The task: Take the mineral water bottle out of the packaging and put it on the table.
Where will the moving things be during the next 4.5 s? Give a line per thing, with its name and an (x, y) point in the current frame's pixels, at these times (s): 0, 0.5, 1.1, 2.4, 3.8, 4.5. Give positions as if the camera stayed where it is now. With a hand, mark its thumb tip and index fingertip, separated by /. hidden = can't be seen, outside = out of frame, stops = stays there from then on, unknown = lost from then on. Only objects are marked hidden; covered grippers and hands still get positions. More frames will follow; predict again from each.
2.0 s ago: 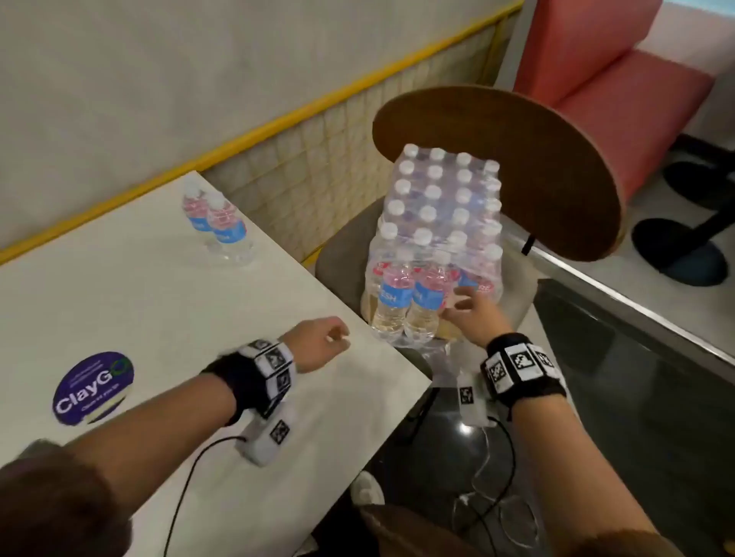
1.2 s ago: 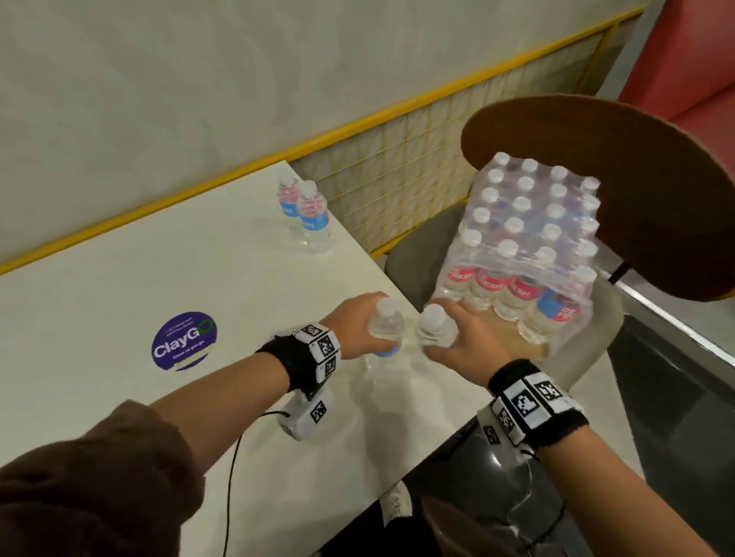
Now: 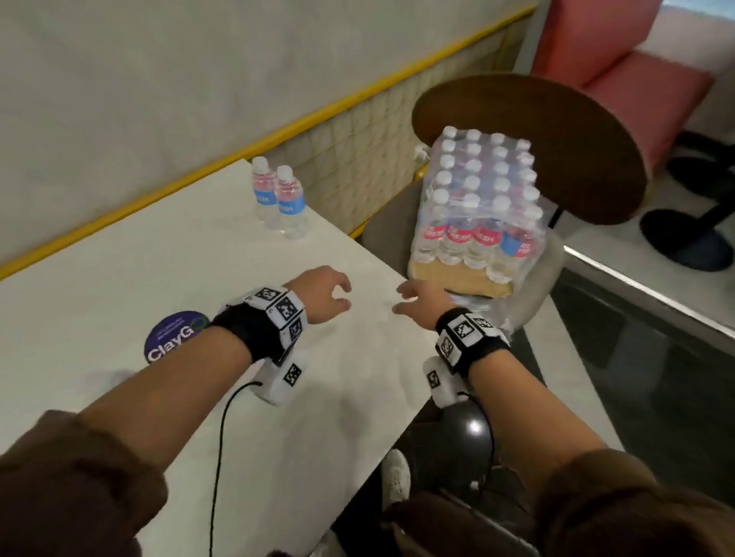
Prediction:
small water bottle: hidden (443, 235) (454, 247) (125, 398) hidden hidden
small water bottle: hidden (462, 233) (494, 225) (263, 359) hidden hidden
small water bottle: hidden hidden hidden hidden (432, 227) (451, 209)
small water bottle: (516, 245) (516, 245) (516, 245) (516, 245) (516, 245) (493, 248)
left hand: (349, 300)/(348, 287) (446, 263)/(450, 226) (467, 258)/(456, 231) (116, 358)/(105, 367) (374, 306)/(370, 293) (468, 255)/(455, 222)
right hand: (393, 307)/(400, 292) (453, 226)/(466, 221) (480, 232)/(484, 222) (249, 394)/(253, 328) (367, 351)/(368, 334) (480, 246)/(498, 239)

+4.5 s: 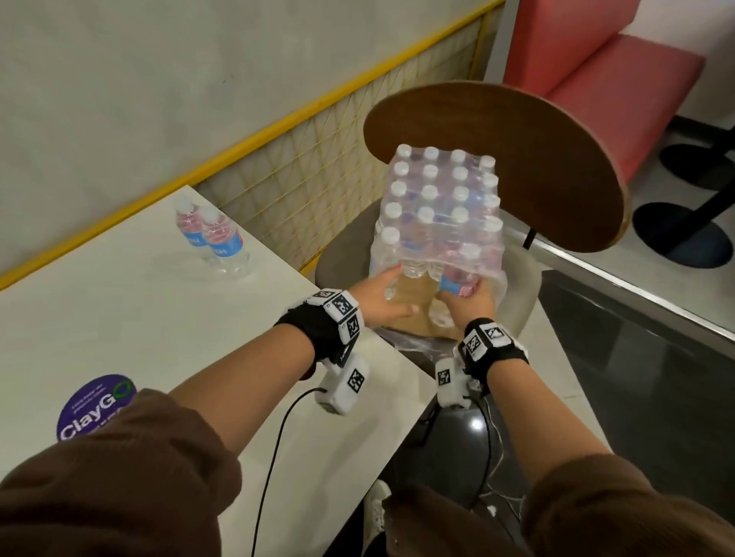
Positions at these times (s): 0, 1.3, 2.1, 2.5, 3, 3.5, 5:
small water bottle: (388, 260) (74, 458) hidden hidden hidden hidden hidden
small water bottle: (458, 279) (314, 355) hidden hidden hidden hidden hidden
small water bottle: hidden hidden hidden hidden (401, 273) (385, 304) hidden
left hand: (415, 307)/(403, 265) (82, 456)/(111, 426) (304, 341)/(300, 315) (402, 291)/(393, 260) (414, 295)/(401, 254) (402, 320)/(392, 294) (361, 317)/(373, 314)
right hand: (435, 290)/(456, 277) (267, 389)/(269, 358) (327, 388)/(336, 354) (409, 274)/(414, 267) (403, 261)/(410, 259) (437, 264)/(442, 262) (393, 339)/(404, 316)

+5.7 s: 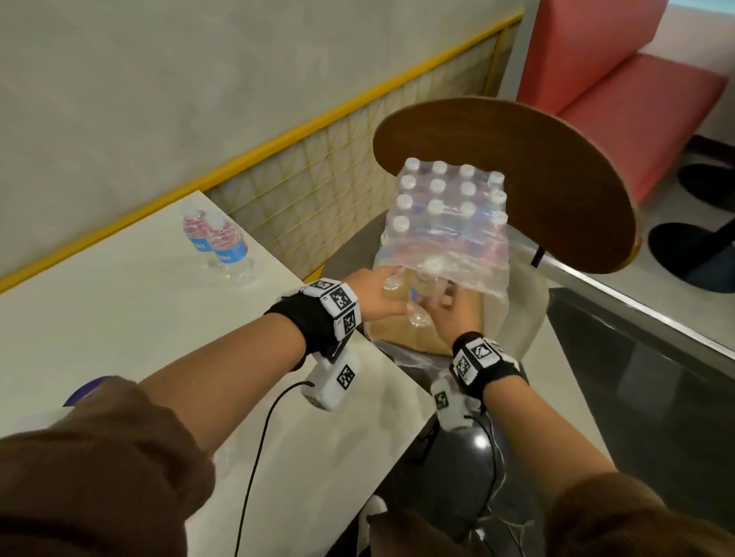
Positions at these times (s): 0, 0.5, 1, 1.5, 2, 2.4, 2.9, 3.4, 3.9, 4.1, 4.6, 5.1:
small water bottle: (425, 291) (349, 383) (363, 371) (268, 409) (201, 431) hidden hidden hidden hidden hidden hidden hidden
small water bottle: (396, 243) (402, 245) (406, 279) (337, 355) (258, 372) hidden hidden hidden hidden hidden hidden hidden
small water bottle: hidden hidden hidden hidden hidden hidden hidden (426, 240) (400, 298) (395, 305) (340, 320) (279, 363)
small water bottle: hidden hidden hidden hidden hidden hidden hidden hidden hidden (451, 243) (426, 285) (292, 412)
left hand: (412, 307)/(399, 266) (354, 352)/(350, 325) (360, 401)/(378, 345) (299, 430)/(313, 419) (240, 449)/(244, 414) (321, 375)/(322, 364) (385, 281)/(386, 259) (403, 291)/(395, 253) (422, 293)/(411, 277) (414, 302)/(402, 284) (355, 312)/(342, 303) (265, 350)/(286, 329)
right hand: (418, 294)/(428, 285) (406, 289)/(404, 253) (397, 279)/(408, 262) (321, 377)/(319, 341) (238, 405)/(237, 357) (324, 383)/(322, 355) (420, 304)/(432, 276) (435, 262)/(444, 231) (433, 266)/(439, 262) (451, 239)/(465, 211) (422, 279)/(427, 285) (285, 414)/(272, 393)

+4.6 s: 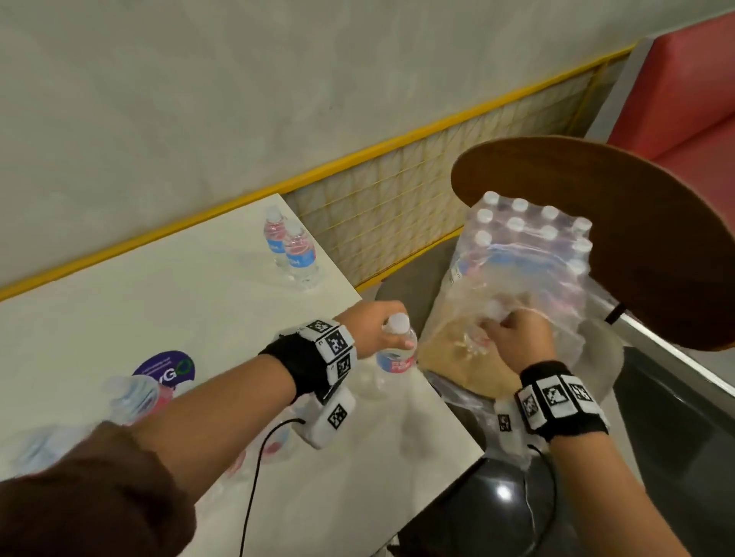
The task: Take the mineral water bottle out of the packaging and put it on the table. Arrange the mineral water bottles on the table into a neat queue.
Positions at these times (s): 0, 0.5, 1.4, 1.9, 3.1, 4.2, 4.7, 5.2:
small water bottle: hidden hidden (28, 517) (28, 517) outside outside outside outside
small water bottle: hidden hidden (88, 508) (88, 508) (35, 494) (7, 439) outside outside
small water bottle: hidden hidden (65, 433) (65, 412) (4, 354) stops
small water bottle: hidden hidden (85, 452) (76, 453) (51, 439) (48, 360) stops
small water bottle: (144, 396) (144, 396) (141, 395) hidden (128, 408) (128, 408) (128, 408) (111, 408)
small water bottle: (396, 346) (331, 377) stops
small water bottle: (487, 325) (335, 428) stops
left hand: (415, 342)/(402, 330) (323, 363)/(344, 346) (30, 460)/(52, 409) (22, 403)/(26, 389) (32, 450)/outside (82, 453)/outside (103, 446)/(64, 448) (163, 412)/(143, 374)
right hand: (486, 320)/(489, 326) (332, 431)/(323, 406) (85, 445)/(96, 403) (42, 471)/(74, 428) outside/(67, 417) (35, 480)/(66, 410) outside/(121, 553) (182, 529)/(218, 499)

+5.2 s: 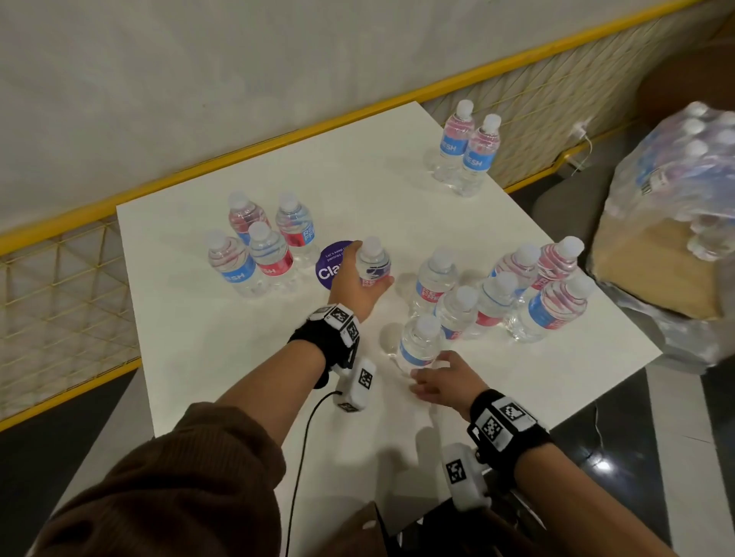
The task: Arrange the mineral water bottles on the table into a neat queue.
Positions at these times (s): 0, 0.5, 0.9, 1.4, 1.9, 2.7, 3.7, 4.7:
small water bottle: (372, 265) (281, 283) (255, 284) (247, 273) stops
small water bottle: (418, 345) (351, 307) (307, 266) (303, 249) stops
small water bottle: (434, 281) (434, 281) (434, 281) (434, 281) (407, 291) (267, 300) (255, 295) (255, 295)
small water bottle: (454, 315) (454, 315) (454, 315) (454, 315) (448, 317) (305, 289) (298, 278) (298, 278)
small water bottle: (491, 303) (491, 303) (491, 303) (491, 303) (491, 303) (491, 303) (500, 295) (336, 323)
small water bottle: (513, 270) (513, 270) (513, 270) (513, 270) (513, 270) (513, 270) (518, 269) (350, 277)
small water bottle: (552, 264) (552, 264) (552, 264) (552, 264) (552, 264) (552, 264) (553, 267) (390, 269)
small water bottle: (552, 307) (552, 307) (552, 307) (552, 307) (552, 307) (552, 307) (552, 307) (385, 324)
left hand: (391, 281)/(362, 249) (307, 281)/(272, 263) (285, 304)/(244, 309) (401, 302)/(389, 269) (421, 301)/(407, 263) (292, 315)/(246, 300) (540, 266)/(524, 236) (356, 275)/(337, 244)
right hand: (411, 376)/(427, 360) (346, 333)/(359, 328) (320, 307)/(323, 306) (402, 362)/(394, 356) (427, 358)/(453, 330) (306, 330)/(328, 304) (575, 259)/(545, 267) (415, 335)/(417, 283)

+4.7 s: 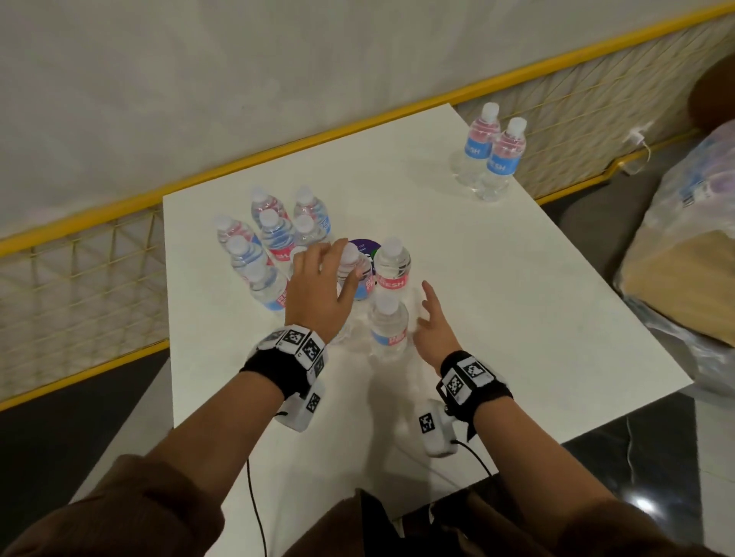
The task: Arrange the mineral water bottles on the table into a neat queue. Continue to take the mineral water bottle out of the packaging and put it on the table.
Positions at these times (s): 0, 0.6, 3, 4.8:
small water bottle: (335, 316) (315, 304) hidden hidden
small water bottle: (355, 273) (336, 269) hidden hidden
small water bottle: (392, 268) (374, 266) hidden hidden
small water bottle: (388, 323) (356, 308) hidden hidden
small water bottle: hidden hidden (733, 244) (416, 279)
small water bottle: hidden hidden (734, 179) (378, 310)
left hand: (357, 271)/(343, 241) (338, 320)/(299, 281) (718, 277)/(696, 248) (411, 270)/(405, 260)
right hand: (417, 336)/(424, 284) (362, 339)/(396, 271) (723, 242)/(722, 218) (367, 313)/(379, 275)

